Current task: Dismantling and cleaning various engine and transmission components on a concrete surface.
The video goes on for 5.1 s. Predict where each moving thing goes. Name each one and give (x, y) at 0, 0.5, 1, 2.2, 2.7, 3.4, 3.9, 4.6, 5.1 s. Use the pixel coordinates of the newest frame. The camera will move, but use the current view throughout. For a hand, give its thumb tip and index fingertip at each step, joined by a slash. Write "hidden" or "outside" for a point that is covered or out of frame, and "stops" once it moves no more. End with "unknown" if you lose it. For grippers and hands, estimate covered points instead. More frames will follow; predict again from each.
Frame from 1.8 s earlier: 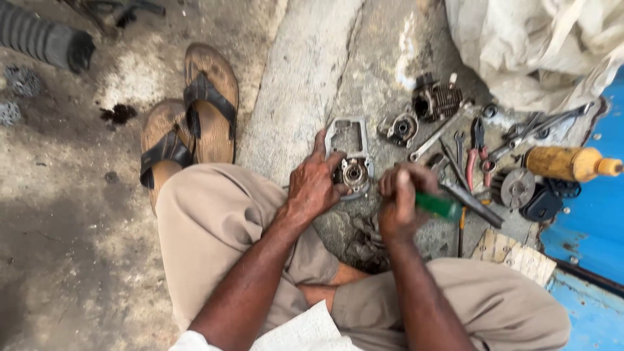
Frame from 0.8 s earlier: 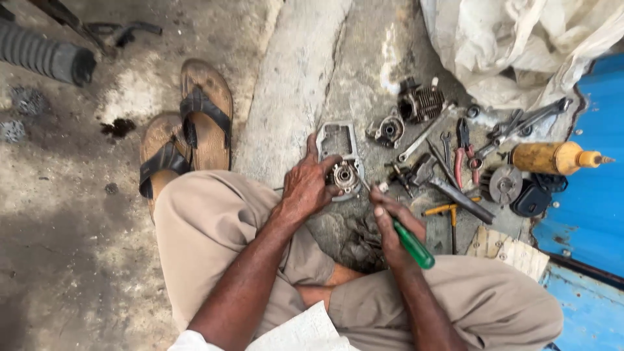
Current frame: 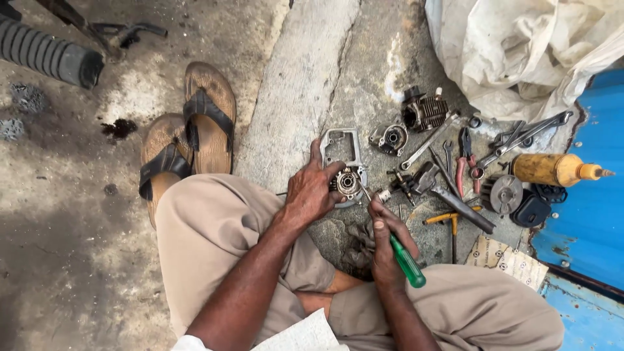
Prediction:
green-handled screwdriver: (391, 235) (393, 233) (393, 235) (381, 238) (385, 230) (401, 208) (402, 204) (396, 217) (404, 203)
right hand: (380, 223)/(375, 219) (379, 223)/(376, 225) (380, 225)/(376, 224) (365, 222)/(362, 224) (367, 216)/(363, 217) (380, 210)/(382, 208) (383, 211)/(383, 205) (377, 224)/(376, 219) (382, 210)/(376, 199)

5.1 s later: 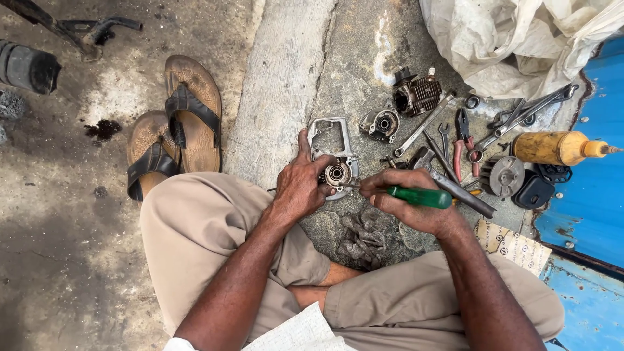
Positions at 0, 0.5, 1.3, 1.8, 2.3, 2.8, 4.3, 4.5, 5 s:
green-handled screwdriver: (394, 191) (396, 191) (392, 177) (395, 195) (392, 209) (377, 218) (377, 171) (388, 179) (379, 171)
left hand: (334, 195)/(335, 163) (332, 195)/(336, 163) (332, 195)/(336, 165) (333, 195)/(335, 164) (333, 196)/(336, 164) (332, 193)/(333, 163) (333, 177)/(347, 165) (329, 175)/(346, 159) (325, 176)/(346, 161)
right hand: (371, 200)/(365, 189) (377, 200)/(374, 195) (374, 186)/(369, 182) (377, 184)/(367, 186) (385, 189)/(375, 189) (368, 201)/(357, 192) (363, 172)/(363, 167) (379, 174)/(375, 172) (372, 171)/(367, 168)

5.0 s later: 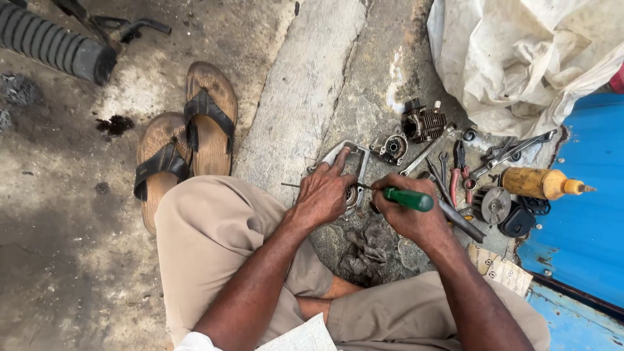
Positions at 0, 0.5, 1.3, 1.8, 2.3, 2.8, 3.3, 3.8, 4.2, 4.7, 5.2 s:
green-handled screwdriver: (388, 193) (385, 193) (386, 180) (414, 174) (402, 164) (403, 168) (395, 187) (376, 214) (385, 202) (377, 208) (384, 204)
left hand: (331, 192)/(351, 179) (330, 195)/(353, 179) (338, 195)/(357, 183) (334, 193)/(348, 176) (348, 194)/(344, 182) (346, 195)/(343, 184) (347, 194)/(350, 183) (346, 195)/(354, 188) (341, 196)/(342, 167) (338, 198)/(316, 162) (336, 199)/(315, 164)
right hand: (381, 192)/(377, 189) (377, 193)/(375, 189) (378, 188)/(374, 184) (394, 176)/(396, 172) (382, 168)/(386, 172) (384, 168)/(387, 170) (376, 187)/(382, 184) (368, 211)/(366, 201) (370, 198)/(373, 193) (362, 202)/(364, 201) (366, 199)/(369, 199)

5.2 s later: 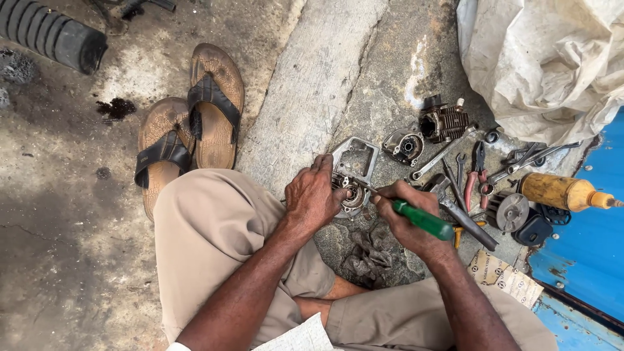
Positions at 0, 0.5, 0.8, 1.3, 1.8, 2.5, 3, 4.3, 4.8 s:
green-handled screwdriver: (398, 206) (394, 208) (398, 211) (396, 217) (399, 224) (397, 230) (397, 229) (390, 229) (390, 233)
right hand: (379, 198)/(382, 199) (374, 200)/(379, 200) (379, 201)/(383, 200) (379, 203)/(379, 208) (387, 206)/(386, 209) (386, 214)/(387, 215) (386, 212)/(386, 214) (378, 212)/(377, 215) (378, 215)/(376, 219)

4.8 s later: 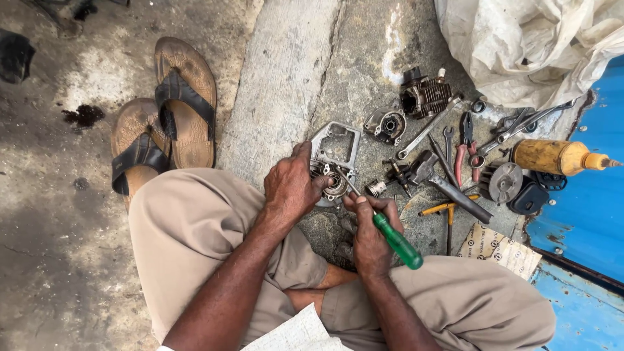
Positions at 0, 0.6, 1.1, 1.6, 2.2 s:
green-handled screwdriver: (377, 218) (385, 221) (400, 189) (390, 200) (393, 188)
right hand: (364, 201)/(363, 205) (372, 202)/(372, 206) (378, 182)/(377, 184) (368, 190)/(371, 194) (374, 179)/(375, 184)

